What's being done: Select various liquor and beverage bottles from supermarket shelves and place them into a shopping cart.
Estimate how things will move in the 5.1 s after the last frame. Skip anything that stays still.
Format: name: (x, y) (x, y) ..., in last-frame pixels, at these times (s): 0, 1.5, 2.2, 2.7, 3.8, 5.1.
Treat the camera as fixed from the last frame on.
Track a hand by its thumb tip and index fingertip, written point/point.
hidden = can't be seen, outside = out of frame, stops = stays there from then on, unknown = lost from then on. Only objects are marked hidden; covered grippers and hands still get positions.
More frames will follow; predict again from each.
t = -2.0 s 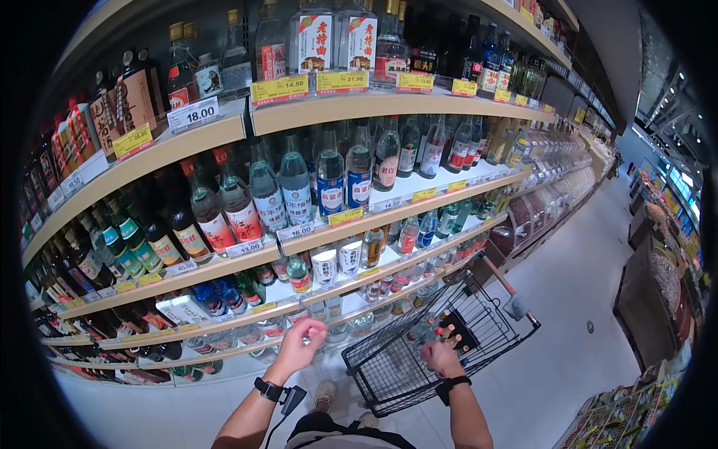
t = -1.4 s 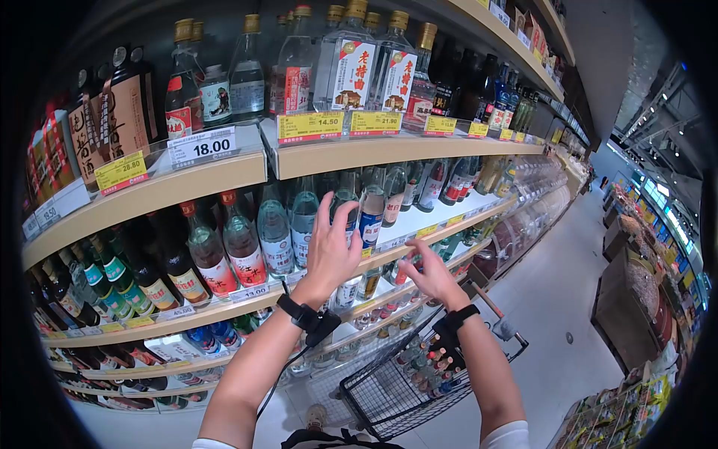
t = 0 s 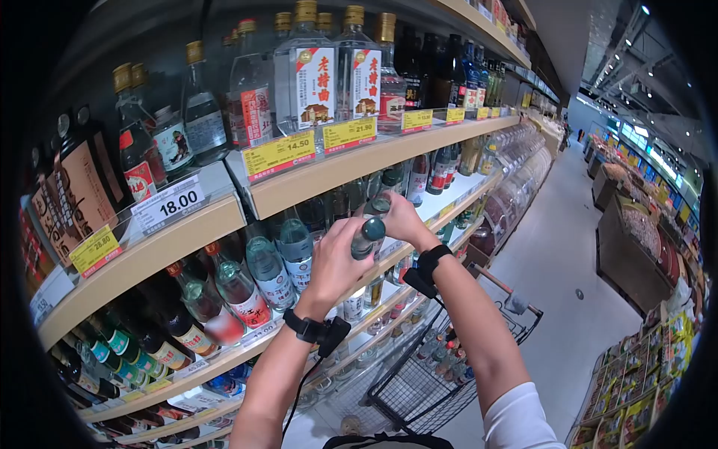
clear bottle with dark blue label: (365, 240) (393, 369) (403, 376) (406, 386) (402, 377) (446, 372)
clear bottle with dark blue label: (379, 203) (477, 347) (446, 380) (430, 369) (421, 354) (422, 351)
left hand: (372, 253)/(361, 227) (405, 377)/(401, 355) (415, 375)/(408, 361) (419, 380)/(411, 370) (415, 369)/(410, 361) (448, 380)/(438, 369)
right hand: (364, 224)/(371, 203) (480, 339)/(487, 336) (450, 367)/(453, 368) (432, 359)/(435, 360) (425, 357)/(433, 349) (460, 362)/(461, 362)

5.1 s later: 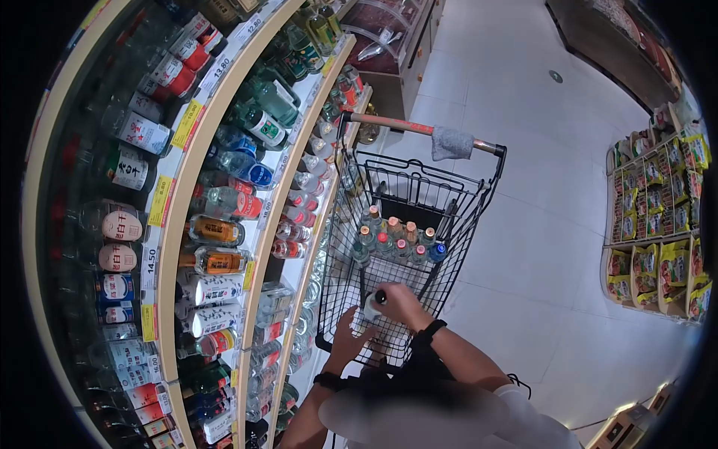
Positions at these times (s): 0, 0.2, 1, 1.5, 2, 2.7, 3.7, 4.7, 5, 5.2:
clear bottle with dark blue label: (374, 306) (386, 287) (378, 260) (376, 261) (376, 261) hidden hidden hidden hidden hidden
black wire shopping cart: (404, 241) (404, 241) (404, 241) (404, 241) (404, 241) (404, 241) (404, 241) (396, 252) (396, 264) (392, 276)
left hand: (373, 328)/(357, 311) (346, 352)/(339, 342) (322, 378)/(319, 373) (322, 385)/(319, 379) (310, 396)/(307, 389) (264, 421)/(268, 422) (249, 434)/(245, 433) (231, 424)/(229, 423) stops
right hand: (373, 303)/(380, 296) (387, 285)/(395, 280) (372, 264)/(378, 254) (381, 271)/(384, 251) (383, 307)/(387, 297) (376, 353)/(374, 354) (351, 348)/(350, 345) (368, 366)/(370, 359) (371, 372)/(375, 369) (365, 382)/(369, 378)

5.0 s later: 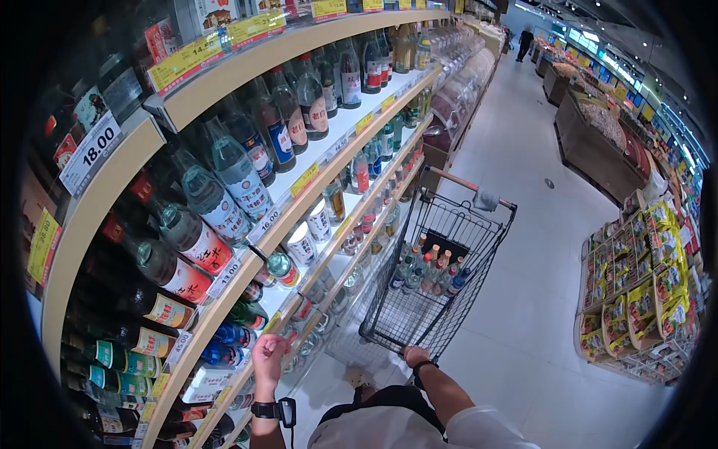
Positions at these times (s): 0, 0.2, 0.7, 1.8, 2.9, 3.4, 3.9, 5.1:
clear bottle with pale blue label and green cap: (213, 202) (213, 202) (213, 202) (213, 202) (212, 189) (229, 179) (230, 188) (320, 348)
clear bottle with pale blue label and green cap: (239, 177) (239, 177) (239, 177) (239, 177) (240, 160) (253, 158) (259, 164) (420, 242)
left hand: (283, 342)/(280, 340) (287, 341)/(285, 339) (310, 349)/(307, 346) (203, 278)/(178, 248) (209, 185)/(168, 164) (221, 190)/(191, 167) (226, 182)/(211, 182) (319, 345)/(306, 349)
right hand: (406, 350)/(406, 352) (403, 356)/(403, 357) (417, 341)/(416, 341) (313, 237)/(311, 218) (223, 162)/(239, 126) (234, 160)/(248, 141) (240, 156)/(247, 146) (423, 236)/(422, 227)

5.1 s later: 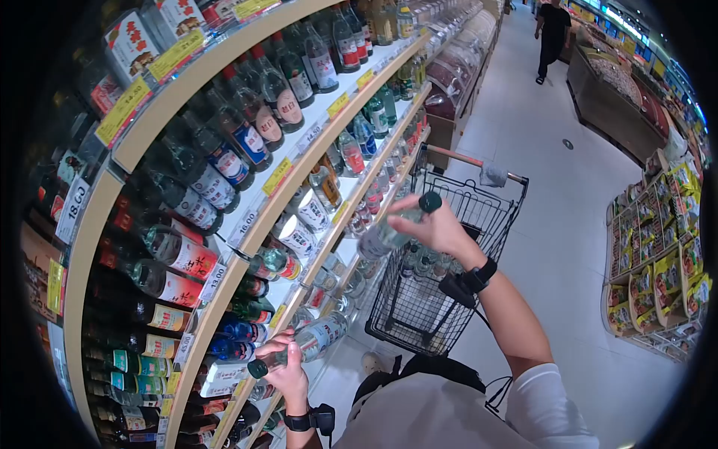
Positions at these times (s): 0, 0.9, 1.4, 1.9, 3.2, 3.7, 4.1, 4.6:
clear bottle with pale blue label and green cap: (306, 342) (339, 351) (344, 357) (343, 351) (392, 310) (421, 309) (452, 290) (461, 276)
clear bottle with pale blue label and green cap: (392, 230) (444, 285) (446, 278) (439, 273) stops
left hand: (293, 343)/(281, 347) (314, 344)/(309, 346) (321, 351)/(316, 354) (320, 345)/(316, 347) (401, 315)/(388, 294) (398, 332)/(379, 298) (365, 336)/(355, 321) (380, 366)/(372, 357)
right hand: (392, 225)/(393, 213) (440, 273)/(443, 276) (439, 272)/(444, 270) (434, 271)/(438, 266) (391, 322)/(395, 307) (419, 309)/(423, 299) (452, 290)/(455, 283) (456, 274)/(461, 274)

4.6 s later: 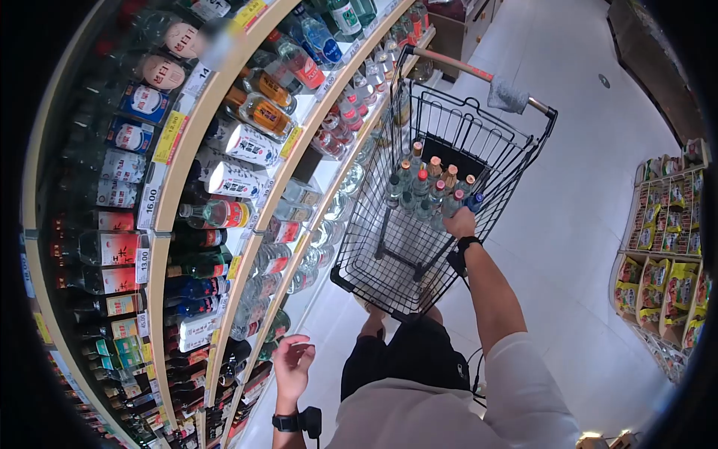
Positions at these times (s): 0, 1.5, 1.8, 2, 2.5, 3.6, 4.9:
black wire shopping cart: (435, 193) (435, 193) (435, 193) (435, 193) (427, 198) (414, 217) (393, 240)
left hand: (313, 350)/(304, 340) (293, 337)/(282, 326) (273, 346)/(267, 341) (265, 350)/(260, 346) (234, 368)/(230, 366) (221, 365)/(218, 363) (182, 357)/(178, 356)
right hand: (446, 219)/(452, 219) (435, 223)/(437, 222) (401, 269)/(404, 264) (386, 291)/(388, 279) (374, 314)/(387, 299) (369, 327)/(375, 317) (210, 322)/(235, 322)

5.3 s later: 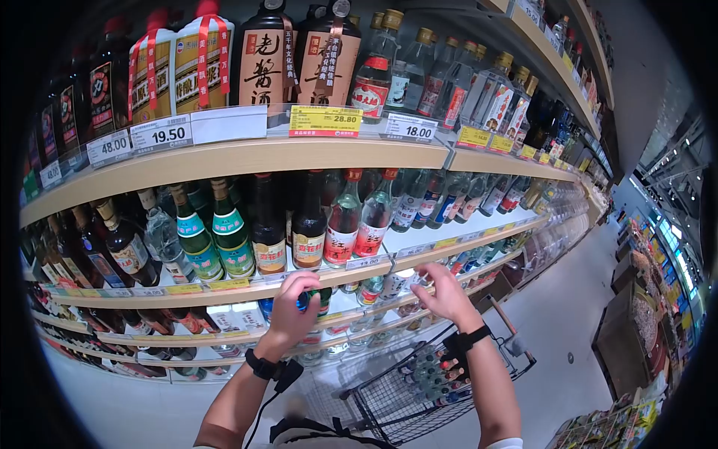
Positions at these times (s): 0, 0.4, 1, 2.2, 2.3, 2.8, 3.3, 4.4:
clear bottle with red label and red cap: (376, 219) (376, 219) (384, 206) (406, 226) (409, 227) (468, 290) (449, 379) (420, 412)
clear bottle with red label and red cap: (343, 223) (343, 223) (351, 208) (355, 212) (355, 213) (358, 215) (358, 222) (415, 295)
left hand: (317, 297)/(317, 284) (365, 233)/(349, 188) (366, 206)/(349, 185) (373, 196)/(356, 207) (373, 197)/(357, 207) (374, 200)/(361, 201) (378, 199)/(363, 198) (430, 266)/(428, 244)
right hand: (416, 285)/(421, 270) (390, 205)/(404, 191) (372, 204)/(388, 197) (410, 212)/(413, 207) (419, 212)/(419, 209) (502, 282)/(496, 274) (462, 373)/(462, 371) (428, 403)/(427, 404)

